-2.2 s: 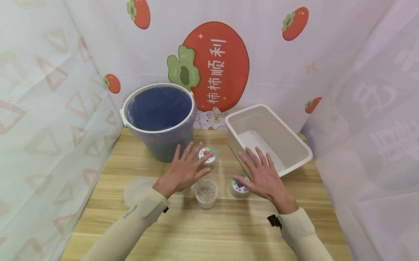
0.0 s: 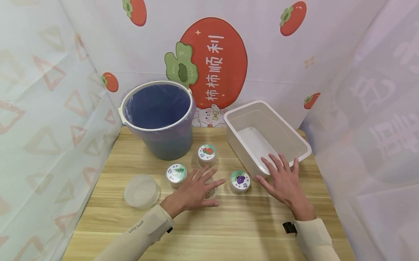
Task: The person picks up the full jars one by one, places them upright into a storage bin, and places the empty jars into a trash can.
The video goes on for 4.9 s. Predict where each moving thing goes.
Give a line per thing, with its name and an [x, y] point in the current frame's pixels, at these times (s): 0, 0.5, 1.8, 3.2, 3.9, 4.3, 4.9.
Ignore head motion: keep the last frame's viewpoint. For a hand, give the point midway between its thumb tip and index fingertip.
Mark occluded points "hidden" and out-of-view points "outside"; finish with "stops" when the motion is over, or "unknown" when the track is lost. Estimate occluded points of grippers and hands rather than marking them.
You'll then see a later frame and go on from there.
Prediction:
clear lidless jar of grains: [209, 191] [209, 191] [218, 169] [252, 134] [255, 124] [254, 124] [248, 128]
left hand: [222, 193] [219, 195] [228, 169] [262, 133] [265, 122] [264, 121] [257, 126]

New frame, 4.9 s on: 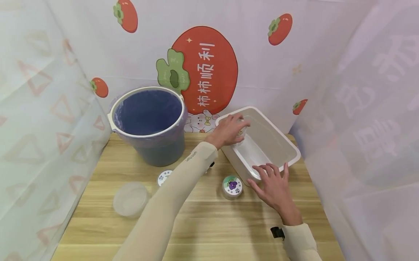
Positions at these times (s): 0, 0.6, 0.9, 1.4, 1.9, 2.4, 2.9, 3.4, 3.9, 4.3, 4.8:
left hand: [248, 131] [245, 133] [246, 134] [247, 139] [246, 139] [244, 135] [234, 140] [220, 148] [208, 161] stops

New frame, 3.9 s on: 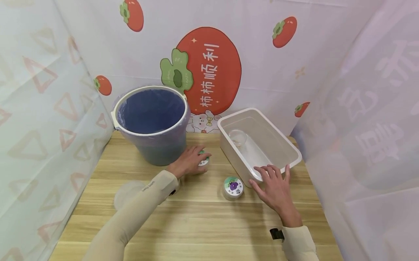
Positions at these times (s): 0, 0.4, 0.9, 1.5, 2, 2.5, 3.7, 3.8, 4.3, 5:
jar with red tomato label: [202, 161] [202, 160] [202, 160] [202, 153] [210, 142] [226, 132] [259, 139] [258, 140] [258, 146] [253, 150]
left hand: [210, 162] [208, 163] [207, 163] [208, 155] [216, 144] [232, 134] [265, 143] [265, 144] [264, 148] [260, 151]

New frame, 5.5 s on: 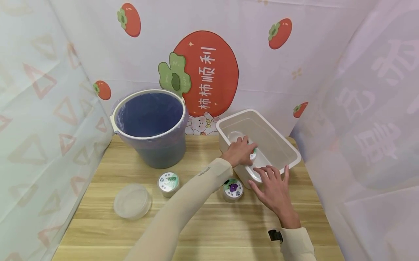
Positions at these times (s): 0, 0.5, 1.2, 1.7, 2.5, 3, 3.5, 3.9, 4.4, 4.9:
jar with green vegetable label: [168, 183] [168, 183] [168, 183] [168, 183] [168, 183] [169, 183] [169, 183] [170, 182] [175, 176] [190, 161]
left hand: [255, 155] [254, 155] [254, 152] [244, 152] [208, 164] [187, 177] [179, 182] [177, 182] [183, 174] [199, 160]

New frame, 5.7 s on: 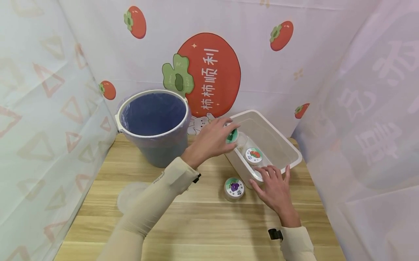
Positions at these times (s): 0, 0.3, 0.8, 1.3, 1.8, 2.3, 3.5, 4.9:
jar with green vegetable label: [230, 134] [242, 129] [260, 125] [270, 126] [270, 131] [267, 134] [264, 138] [256, 141]
left hand: [239, 135] [251, 130] [269, 127] [279, 128] [279, 133] [275, 137] [272, 141] [261, 139]

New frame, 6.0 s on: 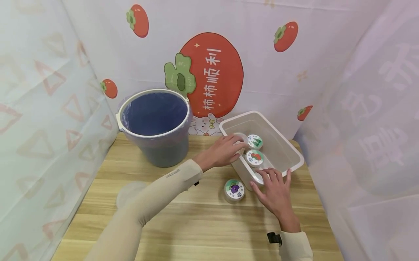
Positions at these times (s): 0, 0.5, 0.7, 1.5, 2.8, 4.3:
jar with purple label: [234, 190] [234, 190] [234, 190] [234, 190] hidden [208, 159]
left hand: [245, 151] [229, 159] [222, 159] [179, 141] [137, 137] [137, 137]
right hand: [255, 178] [255, 178] [255, 179] [243, 170] [216, 189] [200, 157]

